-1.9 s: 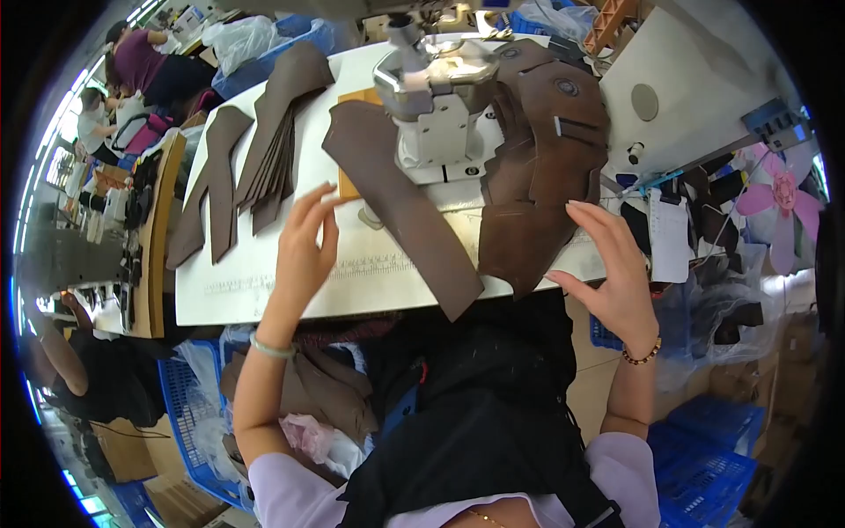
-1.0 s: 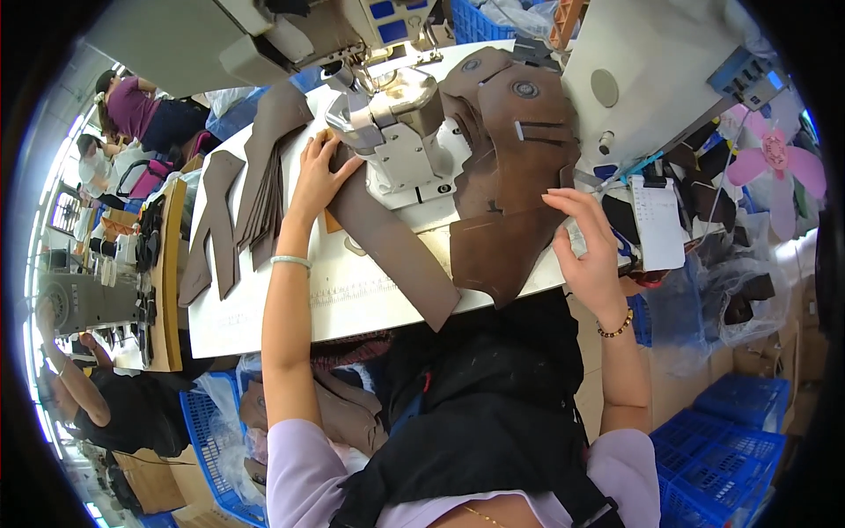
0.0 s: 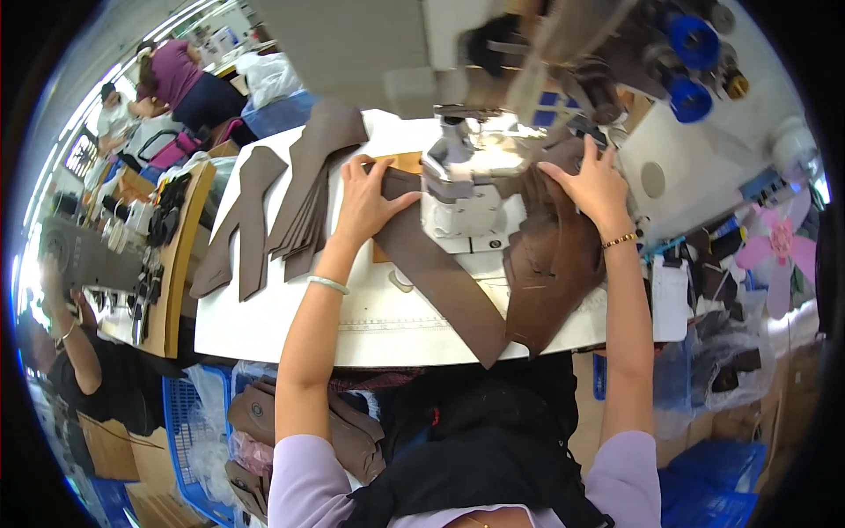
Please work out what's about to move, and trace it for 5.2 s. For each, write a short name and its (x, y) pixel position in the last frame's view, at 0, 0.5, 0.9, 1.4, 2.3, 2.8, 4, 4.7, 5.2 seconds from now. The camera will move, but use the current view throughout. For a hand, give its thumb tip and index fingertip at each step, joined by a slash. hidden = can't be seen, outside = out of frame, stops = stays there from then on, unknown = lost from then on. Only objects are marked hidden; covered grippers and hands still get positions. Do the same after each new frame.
long brown leather strip: (430, 267) (435, 267) (407, 288) (385, 293) (481, 286) (480, 288) (486, 285) (487, 284) (487, 277)
brown leather panel with round badge: (565, 251) (579, 248) (572, 279) (539, 275) (544, 273) (544, 277) (549, 269) stops
left hand: (414, 196)/(389, 161) (409, 187)/(386, 164) (401, 199)/(389, 186) (325, 199)/(321, 195) (428, 161)/(419, 159) (429, 159)/(419, 158) (438, 152)/(430, 135) (439, 152)/(432, 136) (430, 199)/(394, 137)
right hand: (542, 166)/(591, 140) (602, 139)/(608, 132) (597, 202)/(588, 195) (515, 178)/(520, 160) (519, 184)/(522, 162) (518, 183)/(514, 156) (522, 180)/(529, 164) (524, 180)/(529, 164) (523, 177)/(522, 158)

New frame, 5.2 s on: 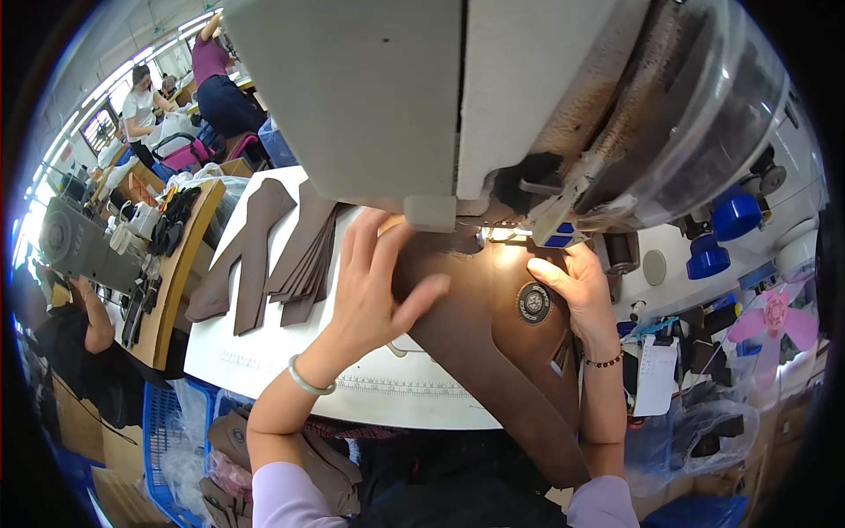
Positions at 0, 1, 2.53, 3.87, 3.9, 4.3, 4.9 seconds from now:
long brown leather strip: (483, 362) (478, 372) (485, 365) (471, 374) (470, 373) (475, 373) (481, 377)
left hand: (438, 282)/(410, 215) (449, 335)/(473, 290) (459, 327)/(471, 293) (448, 332)/(466, 317) (449, 332)/(467, 318) (449, 328)/(468, 315) (460, 330)/(473, 322)
right hand: (532, 265)/(534, 243) (528, 262)/(530, 251) (532, 317)/(515, 277) (535, 303)/(503, 265) (536, 303)/(503, 266) stops

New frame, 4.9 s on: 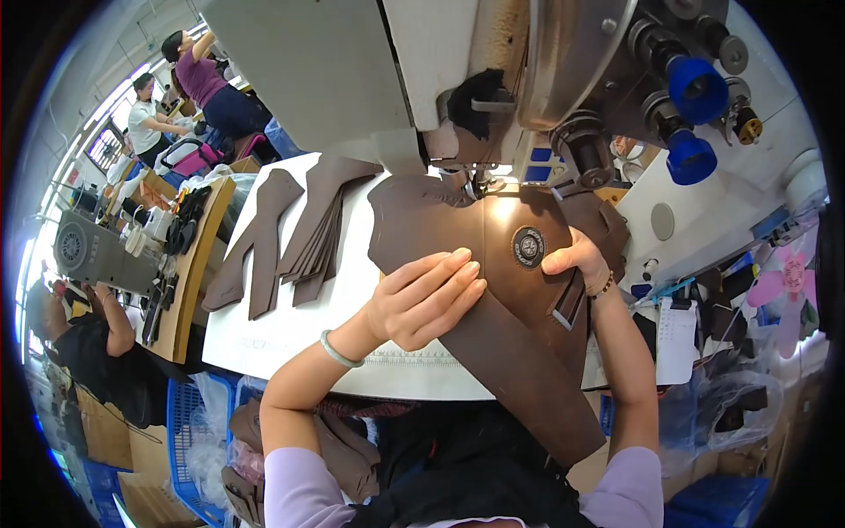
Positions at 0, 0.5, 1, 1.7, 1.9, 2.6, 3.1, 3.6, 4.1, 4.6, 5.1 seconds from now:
long brown leather strip: (486, 338) (491, 342) (500, 343) (502, 330) (504, 329) (499, 309) (502, 298) (526, 255) (501, 298) (499, 300) (495, 293)
brown leather panel with round badge: (544, 312) (549, 311) (553, 308) (556, 292) (557, 292) (555, 275) (551, 263) (548, 262) (546, 260) (550, 263) (545, 257)
left hand: (463, 291)/(475, 280) (462, 292)/(473, 280) (472, 287)/(477, 278) (470, 279)/(478, 261) (470, 277)/(478, 259) (466, 262)/(477, 247) (462, 252)/(476, 234) (445, 237)/(458, 204) (457, 275)/(486, 250) (466, 268)/(490, 259) (472, 252)/(488, 251)
right hand: (547, 265)/(512, 232) (537, 250)/(540, 237) (545, 234)/(540, 222) (545, 220)/(540, 205) (546, 215)/(543, 195) (551, 200)/(556, 207) (559, 194)/(562, 184) (573, 240)/(550, 222) (561, 236)/(544, 216) (561, 242)/(544, 220) (559, 243)/(544, 217)

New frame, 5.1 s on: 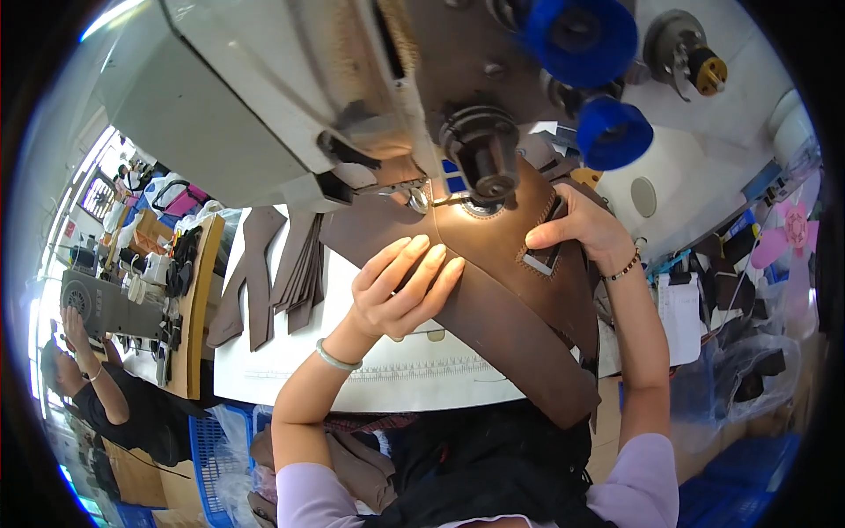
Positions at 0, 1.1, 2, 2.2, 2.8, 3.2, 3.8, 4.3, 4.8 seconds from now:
long brown leather strip: (469, 304) (479, 304) (481, 300) (474, 301) (465, 307) (443, 304) (430, 305) stops
brown leather panel with round badge: (518, 259) (531, 257) (528, 258) (525, 262) (518, 274) (509, 282) (500, 280) stops
left hand: (441, 265)/(455, 262) (446, 267)/(456, 251) (440, 276)/(448, 243) (441, 273)/(447, 239) (434, 280)/(444, 240) (432, 282)/(439, 245) (428, 294)/(445, 270) (424, 302)/(443, 277) (442, 281)/(451, 283)
right hand: (529, 243)/(513, 216) (542, 228)/(530, 198) (539, 232)/(532, 204) (536, 236)/(533, 207) (527, 248)/(520, 221) (520, 259)/(514, 245) (522, 305)/(493, 262) (527, 305)/(494, 262) (529, 306)/(495, 258)

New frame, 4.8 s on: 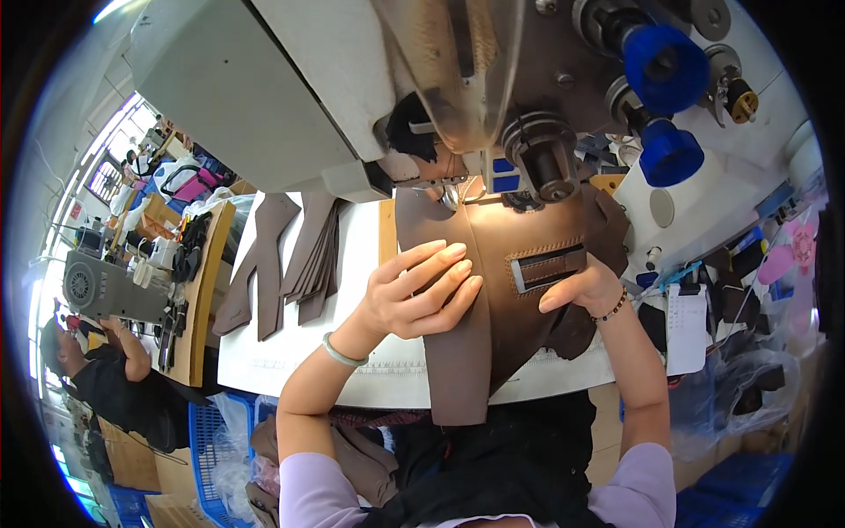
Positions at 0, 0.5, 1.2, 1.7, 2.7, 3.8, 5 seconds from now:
long brown leather strip: (449, 298) (458, 300) (448, 298) (443, 296) (444, 280) (432, 277) (438, 275)
brown leather panel with round badge: (519, 277) (530, 274) (520, 276) (518, 274) (517, 248) stops
left hand: (462, 277)/(472, 279) (468, 280)/(476, 277) (459, 278)/(468, 273) (454, 273)/(462, 267) (446, 259)/(458, 239) (438, 292)/(456, 250) (427, 296)/(457, 250)
right hand: (546, 305)/(514, 256) (551, 297)/(527, 256) (535, 291)/(521, 259) (531, 285)/(518, 254) (531, 257)/(520, 233) (542, 271)/(517, 235) (541, 272)/(518, 233)

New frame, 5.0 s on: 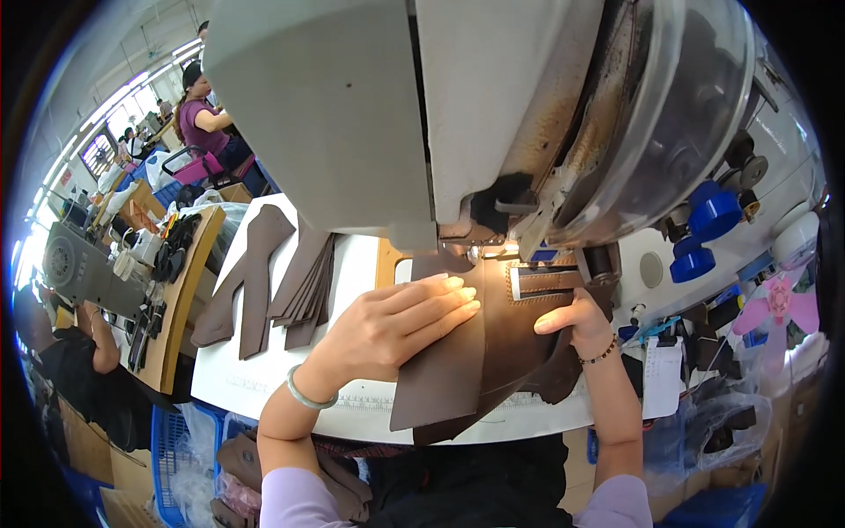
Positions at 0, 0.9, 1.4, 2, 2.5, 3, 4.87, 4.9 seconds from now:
long brown leather strip: (446, 322) (442, 309) (447, 311) (445, 300) (439, 301) (443, 299) (445, 282) (445, 281)
left hand: (432, 341)/(468, 301) (443, 324)/(471, 289) (436, 336)/(473, 306) (433, 323)/(469, 290) (437, 332)/(466, 304) (435, 343)/(466, 311) (423, 332)/(463, 315) (420, 331)/(463, 315)
right hand: (537, 325)/(518, 286) (536, 320)/(519, 277) (536, 321)/(523, 281) (536, 308)/(524, 269) (586, 375)/(539, 331) (515, 375)/(515, 337) (510, 352)/(499, 312) (511, 352)/(499, 310)

